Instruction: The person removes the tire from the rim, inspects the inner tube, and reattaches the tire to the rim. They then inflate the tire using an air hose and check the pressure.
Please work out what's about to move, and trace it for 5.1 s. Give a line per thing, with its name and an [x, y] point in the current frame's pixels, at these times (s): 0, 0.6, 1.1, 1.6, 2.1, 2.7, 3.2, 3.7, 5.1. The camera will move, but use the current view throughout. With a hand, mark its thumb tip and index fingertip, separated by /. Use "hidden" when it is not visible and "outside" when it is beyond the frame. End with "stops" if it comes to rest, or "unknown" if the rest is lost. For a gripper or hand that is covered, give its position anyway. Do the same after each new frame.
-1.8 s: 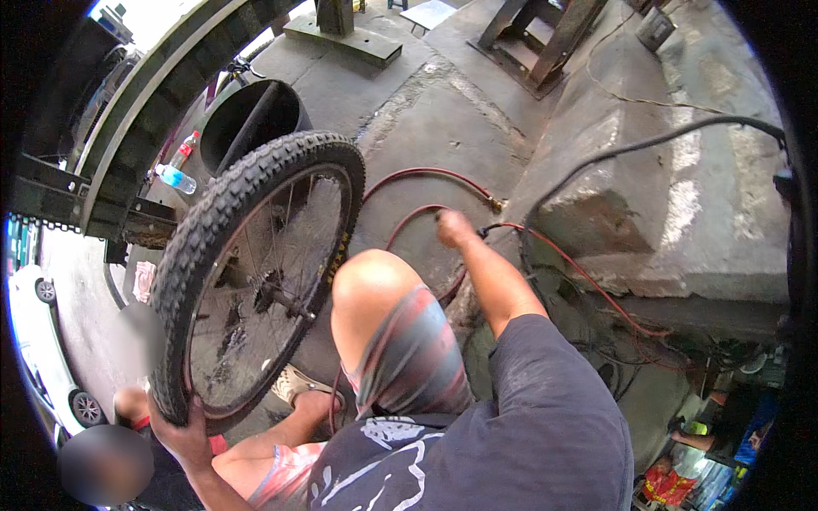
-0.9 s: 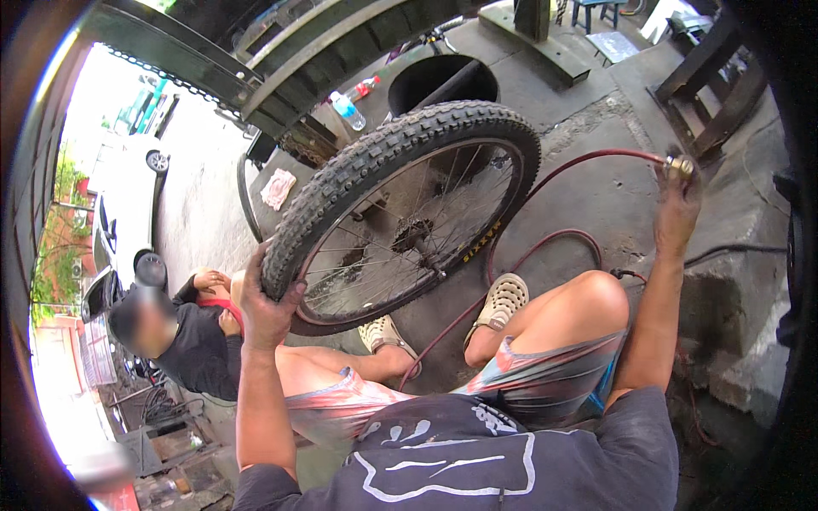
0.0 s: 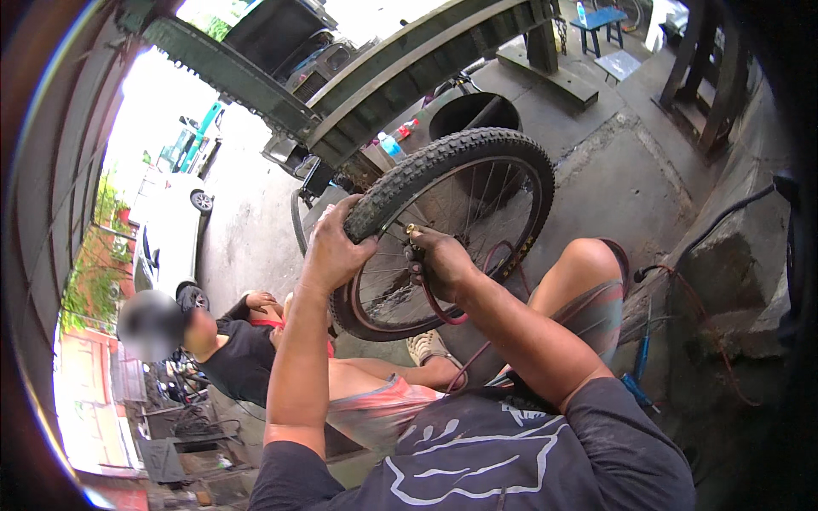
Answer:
red air hose with brass nozzle: [429, 291] [410, 289] [404, 287] [399, 288] [399, 288] [403, 289] [423, 296] [408, 297] [446, 295]
left hand: [372, 239]/[360, 200] [359, 232]/[355, 191] [371, 220]/[362, 184] [373, 222]/[362, 188] [371, 227]/[358, 186] [378, 229]/[360, 188] [369, 226]/[351, 186] stops
right hand: [411, 232]/[402, 233] [400, 232]/[389, 231] [399, 230]/[388, 233] [390, 228]/[385, 232] [392, 232]/[383, 235] [394, 232]/[384, 236] [423, 229]/[414, 236] [395, 239]/[383, 242] [417, 220]/[416, 220]

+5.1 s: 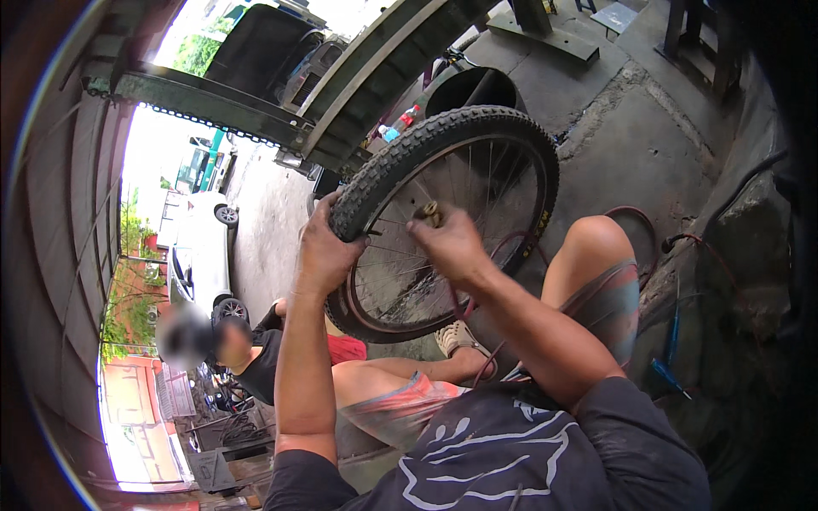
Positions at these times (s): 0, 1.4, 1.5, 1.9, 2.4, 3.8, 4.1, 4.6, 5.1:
bicycle wheel with knobby black tire: [444, 226] [415, 253] [412, 252] [405, 261] [448, 330] [409, 277] [389, 259] [396, 250] [405, 248]
red air hose with brass nozzle: [454, 287] [453, 337] stops
left hand: [363, 234]/[339, 192] [377, 271]/[366, 241] [378, 270]/[363, 247] [362, 289]/[355, 270] [407, 416]/[400, 400] [353, 328]/[340, 306] [354, 288]/[337, 256] [360, 265]/[342, 236] [364, 251]/[351, 225]
right hand: [408, 216]/[408, 216] [441, 227]/[424, 208] [431, 229]/[420, 212] [469, 233]/[457, 208] [551, 368]/[538, 349] [521, 244]/[493, 187] [411, 218]/[385, 191] [402, 217]/[390, 204] [401, 223]/[392, 199]

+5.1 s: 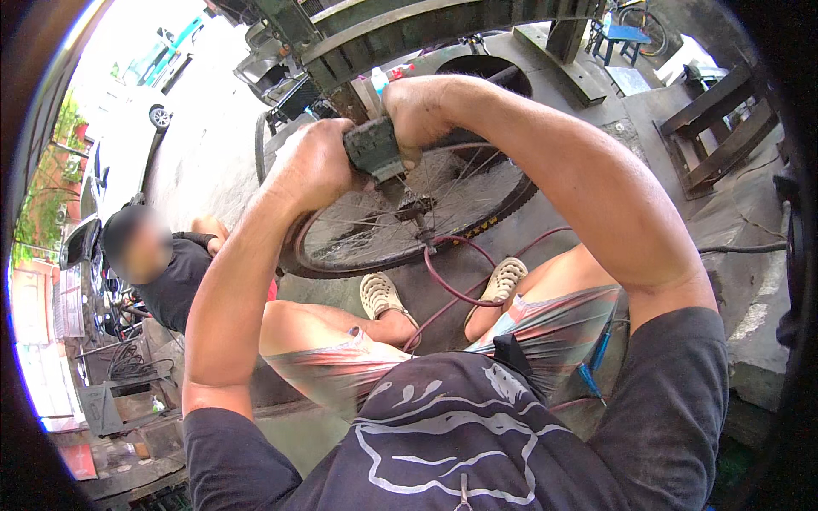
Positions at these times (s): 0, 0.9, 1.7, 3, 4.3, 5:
bicycle wheel with knobby black tire: [406, 198] [396, 194] [404, 181] [389, 183] [429, 201] [408, 205]
left hand: [360, 186]/[353, 154] [337, 158]/[340, 132] [351, 154]/[348, 123] [318, 149]/[307, 113] [319, 209]/[307, 148] [353, 183]/[341, 147]
right hand: [417, 171]/[408, 144] [395, 140]/[382, 122] [378, 94]/[379, 75] [350, 168]/[345, 163] [394, 157]/[385, 135] [476, 168]/[466, 137]

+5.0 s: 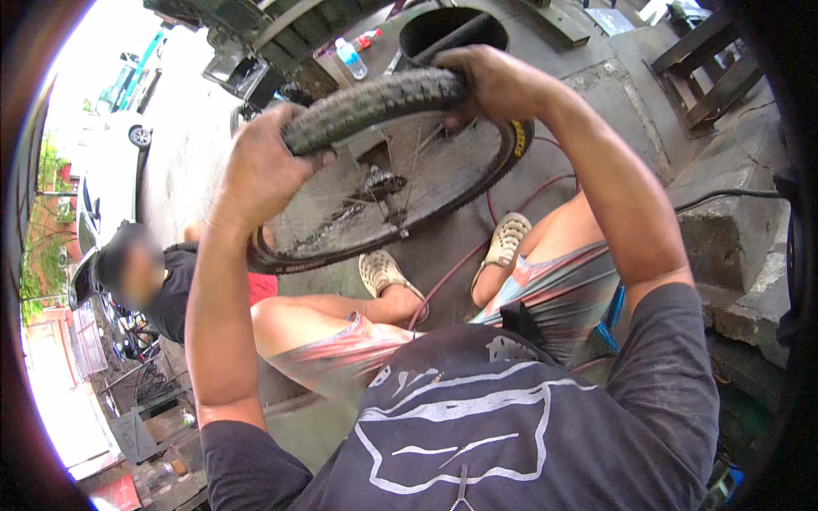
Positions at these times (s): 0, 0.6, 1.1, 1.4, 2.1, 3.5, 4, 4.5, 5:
bicycle wheel with knobby black tire: [383, 172] [365, 170] [351, 172] [359, 168] [346, 181] [345, 169] [334, 186] [337, 182] [353, 188]
left hand: [318, 160]/[299, 124] [277, 169]/[266, 133] [251, 177]/[238, 151] [242, 183]/[223, 152] [263, 196]/[248, 155] [261, 178]/[242, 142] [259, 195]/[237, 142] [252, 176]/[236, 144] [276, 179]/[261, 138]
right hand: [455, 122]/[438, 89] [405, 114]/[384, 86] [413, 112]/[396, 79] [432, 122]/[429, 96] [393, 137]/[384, 110] [371, 137]/[359, 109] [395, 135]/[386, 109] [425, 143]/[422, 117] [383, 139]/[353, 108]

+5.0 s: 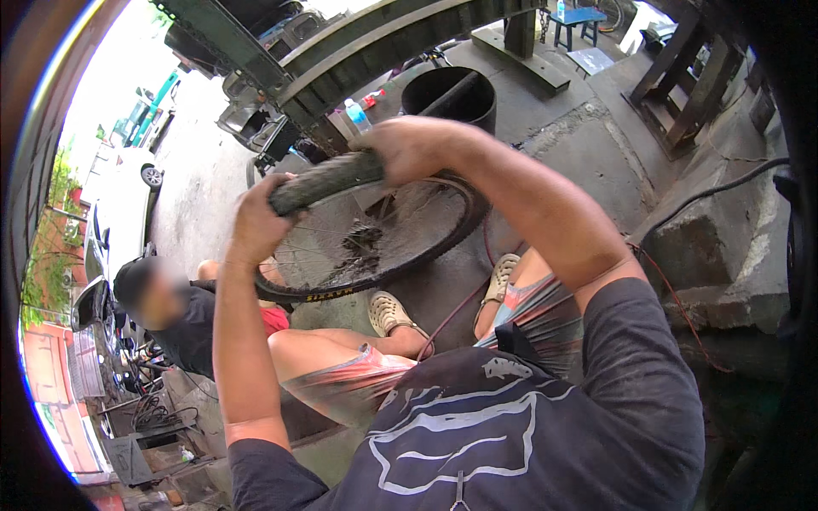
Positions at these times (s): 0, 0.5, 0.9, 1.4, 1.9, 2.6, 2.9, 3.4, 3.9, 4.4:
bicycle wheel with knobby black tire: [367, 227] [352, 222] [347, 219] [395, 298] stops
left hand: [302, 216]/[290, 180] [267, 215]/[257, 192] [243, 257]/[236, 220] [353, 369]/[349, 359] [346, 381]/[346, 378] [393, 369]/[394, 347] [393, 374]/[397, 351] [398, 383]/[402, 367] [395, 381]/[402, 364] [420, 353]/[425, 329]
right hand: [392, 186]/[367, 160] [421, 177]/[408, 151] [408, 189]/[396, 168] [508, 321]/[480, 295] [519, 324]/[518, 296] [468, 334]/[456, 317] [469, 340]/[459, 325] [477, 348]/[470, 334] [471, 341]/[472, 328] [477, 347]/[460, 323]

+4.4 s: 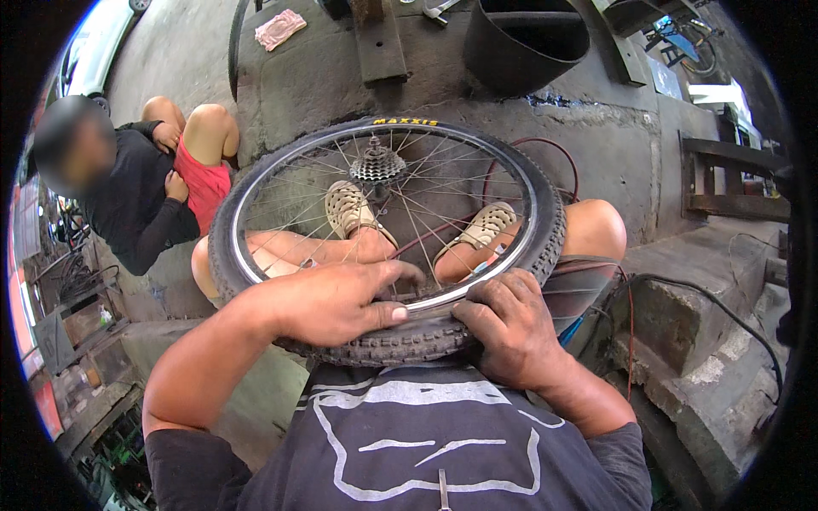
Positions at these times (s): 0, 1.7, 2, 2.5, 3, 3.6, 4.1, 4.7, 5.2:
bicycle wheel with knobby black tire: [386, 236] [388, 233] [388, 224] [405, 130] [421, 117] [423, 110] [417, 107] [417, 101] [421, 84]
left hand: [399, 328]/[408, 286] [411, 325]/[421, 294] [408, 308]/[419, 276] [353, 67]/[367, 88] [354, 64]/outside [336, 37]/outside [337, 36]/outside [358, 32]/outside [348, 8]/outside
right hand: [466, 339]/[461, 309] [457, 313]/[453, 297] [472, 308]/[457, 270] [470, 108]/[443, 35] [463, 58]/[443, 14] [459, 50]/[431, 10] [430, 29]/outside [435, 17]/outside [497, 34]/outside

